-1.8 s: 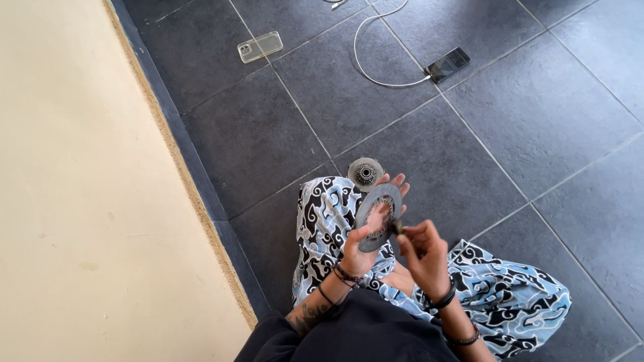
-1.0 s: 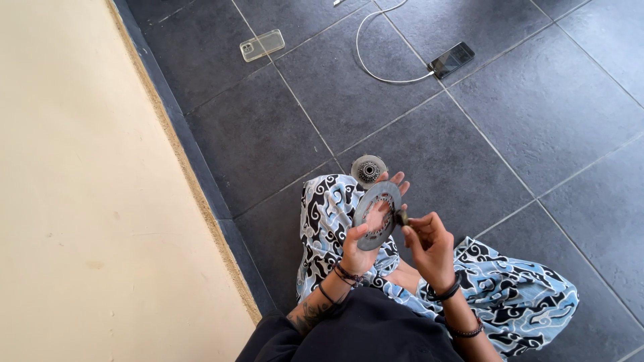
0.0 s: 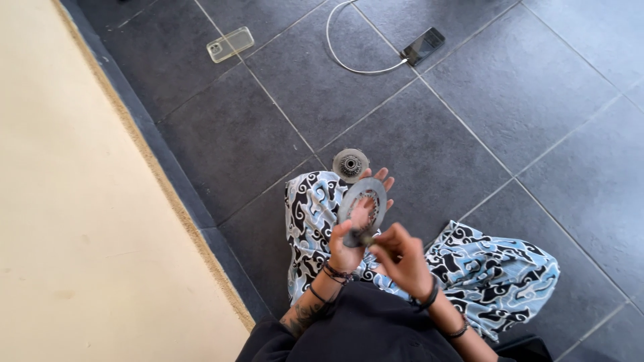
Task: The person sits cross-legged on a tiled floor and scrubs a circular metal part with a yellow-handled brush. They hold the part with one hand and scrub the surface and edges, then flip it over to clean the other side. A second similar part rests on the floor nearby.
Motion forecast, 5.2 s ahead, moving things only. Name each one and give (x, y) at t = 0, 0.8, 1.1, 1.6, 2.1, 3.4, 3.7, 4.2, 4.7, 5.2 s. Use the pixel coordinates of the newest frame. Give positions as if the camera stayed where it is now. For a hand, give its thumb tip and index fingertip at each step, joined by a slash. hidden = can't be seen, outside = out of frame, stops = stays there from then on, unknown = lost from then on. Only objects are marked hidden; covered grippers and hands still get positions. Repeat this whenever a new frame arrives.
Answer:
toothed metal ring plate: (362, 212) (395, 212) (408, 212) (416, 215) (420, 214) (422, 192) (397, 199) (388, 201) (393, 207) (387, 208)
yellow-handled brush: (370, 242) (426, 247) (437, 246) (445, 247) (457, 233) (451, 227) (436, 227) (429, 218) (422, 225) (429, 217)
left hand: (346, 224)/(369, 170) (376, 198)/(391, 171) (395, 298)/(412, 296) (426, 310)/(415, 313) (375, 137)/(368, 151) (389, 186)/(385, 148) (369, 194)/(408, 181) (370, 213)/(381, 182) (380, 216)/(400, 223) (366, 224)/(383, 228)
right hand: (368, 248)/(375, 240) (425, 233)/(418, 227) (433, 230)/(442, 245) (445, 234)/(445, 237) (447, 233)/(444, 239) (449, 215)/(448, 214) (430, 218)/(424, 222) (440, 215)/(416, 232) (403, 223)/(417, 238) (413, 210)/(424, 228)

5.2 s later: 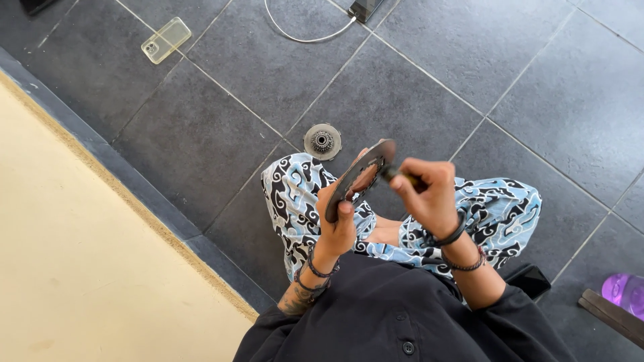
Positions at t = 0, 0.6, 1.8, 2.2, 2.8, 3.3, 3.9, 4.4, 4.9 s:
toothed metal ring plate: (360, 180) (356, 181) (374, 184) (378, 181) (382, 175) (379, 175) (381, 176) (375, 176) (368, 179)
yellow-handled brush: (404, 180) (396, 184) (398, 178) (401, 174) (407, 166) (393, 173) (399, 168) (391, 174) (392, 173)
left hand: (341, 202)/(362, 201) (340, 200)/(355, 208) (367, 199)/(376, 167) (372, 204)/(381, 163) (365, 213)/(378, 152) (364, 210)/(377, 152) (366, 214)/(380, 154) (360, 215)/(373, 155) (358, 218)/(374, 153)
right hand: (386, 176)/(402, 191) (378, 185)/(400, 199) (398, 174)/(401, 197) (395, 173)/(404, 192) (407, 164)/(409, 165) (399, 177)/(403, 171) (407, 173)/(409, 168) (397, 180)/(399, 176) (399, 179)/(402, 174)

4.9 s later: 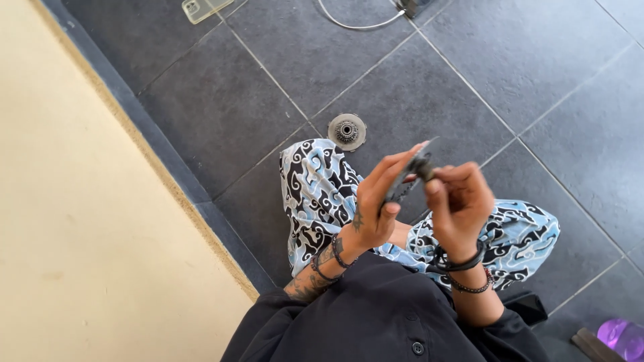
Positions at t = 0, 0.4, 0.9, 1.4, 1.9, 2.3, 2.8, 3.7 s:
toothed metal ring plate: (408, 175) (406, 170) (408, 169) (405, 169) (407, 170) (406, 170) (409, 173) (382, 176)
yellow-handled brush: (427, 174) (414, 184) (426, 171) (424, 171) (417, 184) (417, 182) (440, 159) (396, 193)
left hand: (393, 212)/(417, 149) (390, 207)/(414, 146) (390, 209)/(417, 144) (387, 206)/(414, 144) (387, 210)/(418, 147) (384, 207)/(417, 145) (392, 212)/(423, 148) (373, 215)/(386, 139)
right hand: (433, 181)/(435, 177) (421, 191)/(425, 188) (429, 180)/(433, 174) (428, 179)/(432, 174) (421, 192)/(424, 188) (422, 191)/(427, 185) (445, 169)/(445, 165) (402, 201)/(409, 202)

